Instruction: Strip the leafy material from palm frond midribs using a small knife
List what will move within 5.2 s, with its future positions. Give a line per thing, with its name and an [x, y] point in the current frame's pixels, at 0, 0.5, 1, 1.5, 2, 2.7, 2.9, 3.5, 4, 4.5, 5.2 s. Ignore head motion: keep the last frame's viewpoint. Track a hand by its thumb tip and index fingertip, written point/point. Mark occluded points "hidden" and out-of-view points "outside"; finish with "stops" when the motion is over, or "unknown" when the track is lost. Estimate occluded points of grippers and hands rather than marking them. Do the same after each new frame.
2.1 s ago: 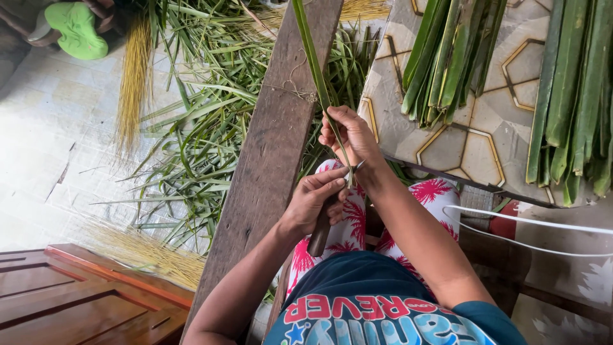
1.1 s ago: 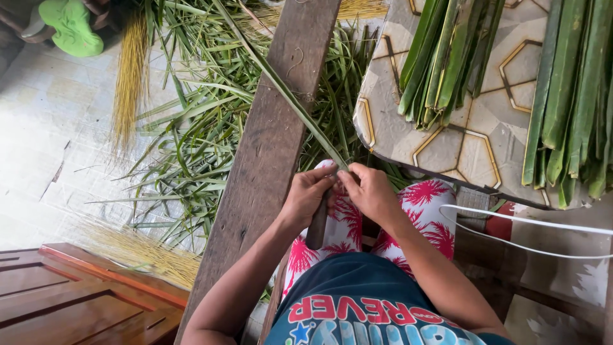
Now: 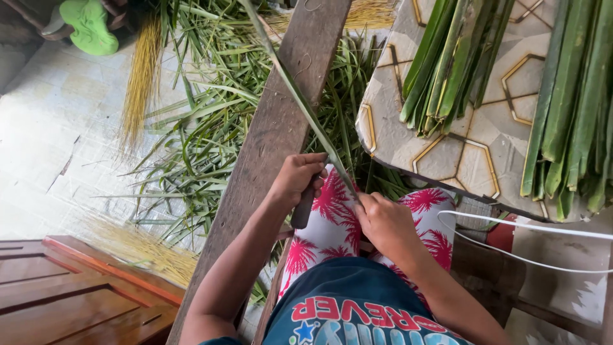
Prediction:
small knife with dark wooden handle: [311, 189] [322, 203] [307, 173] [291, 133] [274, 109] [253, 90] [248, 85] [205, 56] [299, 151] [326, 164] [305, 148]
palm leaflet with thin midrib: [299, 101] [299, 92] [305, 94] [305, 97] [307, 110] [322, 140] [323, 140] [336, 169] [354, 124] [348, 97] [320, 109]
long green leaf strip: hidden hidden hidden hidden hidden hidden hidden hidden hidden [321, 30] [353, 50]
left hand: [320, 164]/[324, 154] [334, 179]/[337, 169] [312, 148]/[317, 138] [291, 107]/[293, 98] [276, 81]/[277, 86] [256, 65]/[258, 68] [249, 66]/[253, 61] [201, 23]/[208, 27] [328, 133]/[319, 138] [349, 154]/[343, 160] [315, 134]/[316, 134]
right hand: [355, 208]/[361, 200] [347, 181]/[353, 180] [360, 193]/[363, 194] [367, 201]/[372, 202] [378, 218]/[384, 220] [414, 261]/[417, 260] [421, 272]/[426, 270] [421, 293]/[426, 289] [380, 206]/[382, 212] [354, 161]/[356, 166] [350, 147]/[342, 142]

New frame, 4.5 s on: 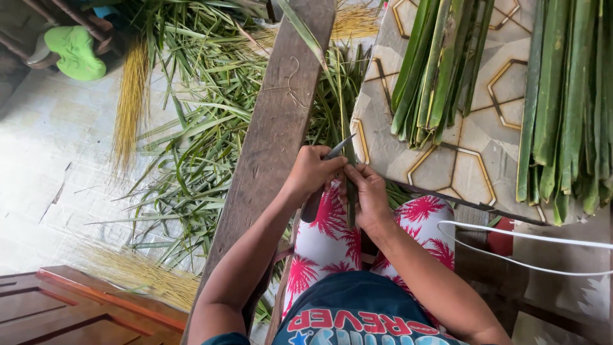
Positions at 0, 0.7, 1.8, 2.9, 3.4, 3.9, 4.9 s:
small knife with dark wooden handle: [322, 172] [301, 158] [309, 162] [313, 157] [314, 156] [320, 155] [316, 161]
palm leaflet with thin midrib: [341, 105] [314, 119] [315, 109] [309, 119] [312, 117] [325, 108] [332, 125]
long green leaf strip: [311, 43] [344, 61] [332, 55] [313, 39] hidden hidden hidden
left hand: [344, 162]/[339, 168] [310, 143]/[311, 143] [319, 149]/[316, 147] [320, 138]/[319, 138] [322, 139]/[320, 139] [333, 140]/[330, 139] [325, 136]/[329, 126]
right hand: [350, 168]/[352, 172] [346, 154]/[337, 149] [339, 109]/[326, 112] [316, 59]/[319, 49] [336, 57]/[345, 53] [316, 49]/[316, 56] [349, 147]/[343, 145]

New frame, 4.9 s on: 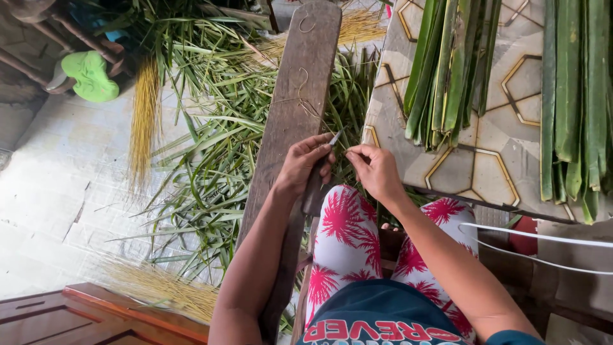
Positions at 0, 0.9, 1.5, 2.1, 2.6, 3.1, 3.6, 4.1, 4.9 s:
small knife with dark wooden handle: [319, 171] [317, 171] [308, 172] [312, 172] [311, 172] [303, 172] [298, 171] stops
palm leaflet with thin midrib: [332, 134] [331, 143] [343, 160] [342, 163] [341, 165] [333, 161] [334, 163] [347, 182] [333, 164]
left hand: [327, 146]/[330, 136] [330, 153]/[331, 146] [321, 149]/[322, 143] [325, 152]/[327, 147] [321, 149]/[323, 145] [318, 152]/[320, 146] [312, 147]/[313, 143] [306, 143]/[308, 141] [311, 149]/[315, 141]
right hand: [351, 155]/[345, 153] [355, 167]/[350, 168] [371, 195]/[367, 195] [377, 208]/[373, 208] [380, 210]/[373, 212] [373, 199]/[367, 198] [376, 207]/[371, 206] [401, 245]/[395, 239] [380, 212]/[375, 211]

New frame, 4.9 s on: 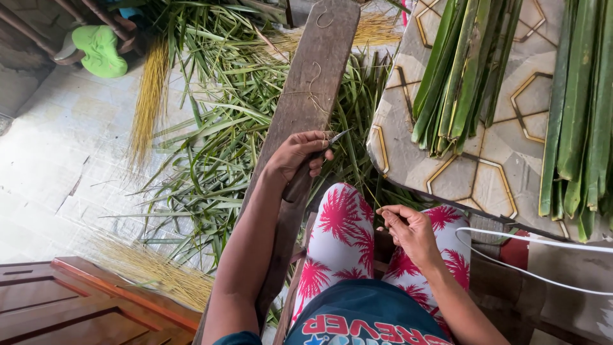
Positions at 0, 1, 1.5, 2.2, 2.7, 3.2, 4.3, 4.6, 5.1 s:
small knife with dark wooden handle: [309, 163] [307, 160] [304, 160] [295, 156] stops
palm leaflet with thin midrib: [345, 161] [361, 188] [373, 204] [374, 211] [365, 178] [334, 142] [345, 160] [355, 179] [379, 210]
left hand: [325, 144]/[330, 137] [320, 137]/[322, 134] [318, 136]/[320, 133] [303, 130]/[311, 120] [314, 132]/[319, 123] [314, 132]/[320, 125] [310, 130]/[315, 124] stops
right hand: [386, 214]/[380, 212] [413, 264]/[408, 256] [438, 290]/[429, 283] [439, 294]/[428, 291] [357, 154]/[351, 156] [331, 130]/[329, 133] [360, 175]/[356, 178] [373, 193]/[367, 198] [405, 233]/[395, 238]

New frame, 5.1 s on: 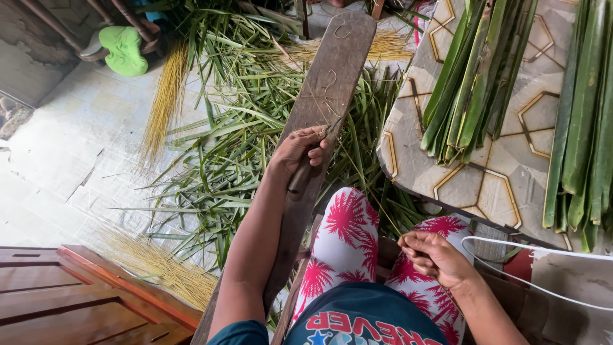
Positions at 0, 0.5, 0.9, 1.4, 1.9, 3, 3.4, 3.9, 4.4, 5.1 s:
small knife with dark wooden handle: [309, 156] [308, 154] [307, 153] [314, 155] [315, 155] [314, 153] [312, 150] [263, 124] [214, 123] [329, 171]
palm leaflet with thin midrib: [385, 215] [406, 234] [408, 230] [359, 145] [342, 137] [352, 155] [357, 167] [378, 182] [370, 170] [352, 138]
left hand: [320, 132]/[325, 128] [317, 131]/[324, 126] [317, 130]/[325, 126] [324, 133]/[330, 129] [326, 132]/[330, 127] [326, 133]/[331, 126] [320, 126]/[323, 123] [262, 98]/[266, 101] [249, 112]/[248, 112] [344, 151]/[350, 141]
right hand: [409, 239]/[400, 243] [447, 277]/[435, 279] [441, 268]/[431, 273] [361, 147]/[358, 147] [346, 138]/[344, 141] [372, 185]/[368, 187] [380, 198]/[375, 201] [405, 221]/[400, 223] [396, 206]/[392, 205] [364, 156]/[363, 156]

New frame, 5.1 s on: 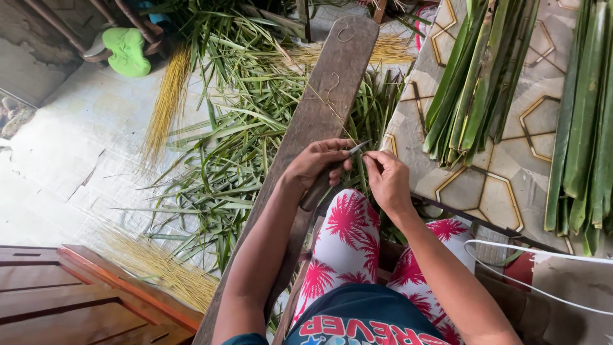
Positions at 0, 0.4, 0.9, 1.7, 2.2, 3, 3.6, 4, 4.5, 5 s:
small knife with dark wooden handle: [329, 172] [324, 170] [297, 158] [290, 159] [320, 169] [289, 157] [269, 158] [275, 151] [333, 180] [301, 160]
palm leaflet with thin midrib: [352, 140] [346, 144] [338, 157] [350, 158] [345, 152] [342, 169] [346, 191] [361, 207] [361, 150] [346, 167]
left hand: [344, 152]/[351, 142] [341, 152]/[346, 145] [310, 136]/[313, 130] [300, 131]/[304, 124] [335, 151]/[339, 145] [301, 131]/[303, 126] [275, 129]/[280, 123] [277, 124]/[285, 115] [351, 166]/[362, 159] [311, 132]/[315, 124]
right hand: [364, 157]/[363, 157] [363, 164]/[359, 165] [364, 186]/[361, 188] [374, 189]/[368, 197] [356, 159]/[350, 162] [373, 201]/[366, 205] [413, 257]/[406, 260] [425, 267]/[415, 270] [378, 180]/[371, 181] [375, 203]/[367, 203]

